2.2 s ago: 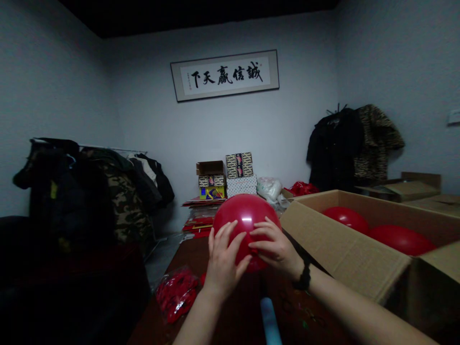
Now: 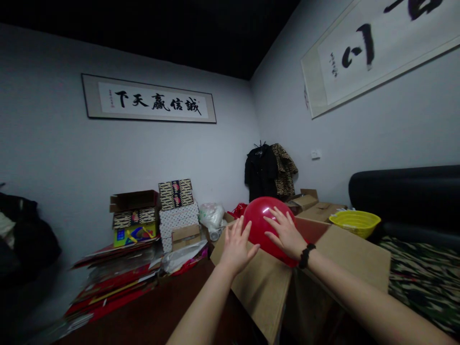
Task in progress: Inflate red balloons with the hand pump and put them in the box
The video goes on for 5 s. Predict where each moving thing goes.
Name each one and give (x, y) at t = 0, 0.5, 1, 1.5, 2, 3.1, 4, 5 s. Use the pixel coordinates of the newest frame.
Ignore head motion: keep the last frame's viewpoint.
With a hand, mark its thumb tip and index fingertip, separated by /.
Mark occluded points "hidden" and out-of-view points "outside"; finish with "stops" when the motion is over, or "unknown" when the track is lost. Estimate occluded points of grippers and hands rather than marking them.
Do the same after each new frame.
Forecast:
large inflated red balloon: (270, 228) (278, 224) stops
right hand: (266, 233)/(264, 218) (234, 266)/(232, 244) outside outside outside outside outside outside

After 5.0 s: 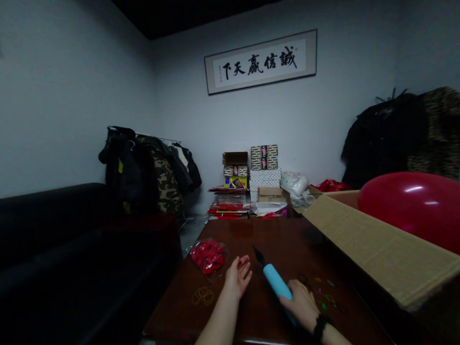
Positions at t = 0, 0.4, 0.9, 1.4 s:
blue hand pump: (278, 285) (280, 299) (277, 297) (273, 289)
left hand: (240, 257)/(246, 256) (235, 250)/(240, 248) (242, 251)/(249, 254) (247, 246)/(252, 247)
right hand: (283, 296)/(286, 290) (292, 320)/(286, 302) (288, 317)/(283, 299) (281, 297)/(282, 295)

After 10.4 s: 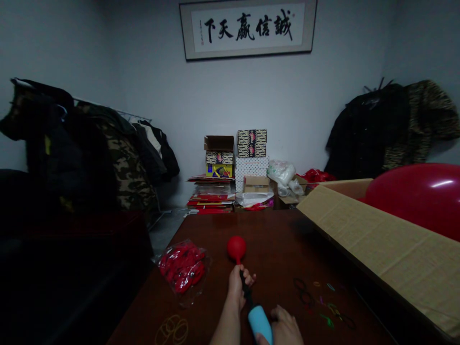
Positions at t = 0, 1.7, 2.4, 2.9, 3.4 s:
blue hand pump: (260, 324) (261, 321) (270, 342) (262, 323) (265, 329)

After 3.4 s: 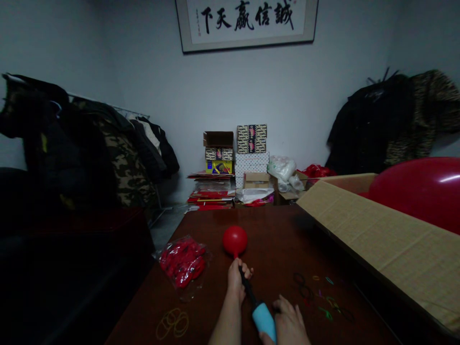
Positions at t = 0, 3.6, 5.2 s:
blue hand pump: (264, 322) (259, 313) (256, 311)
right hand: (269, 329)/(271, 320) (262, 322)/(266, 313) (257, 316)/(263, 307)

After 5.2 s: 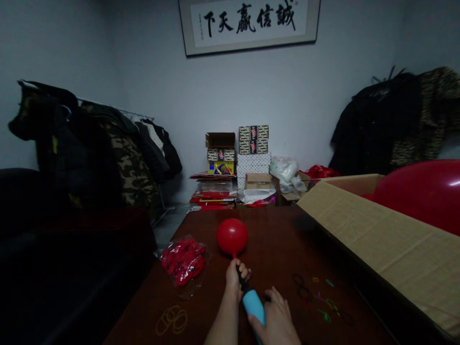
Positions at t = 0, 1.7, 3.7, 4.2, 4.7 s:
blue hand pump: (254, 310) (260, 322) (261, 327) outside (258, 315)

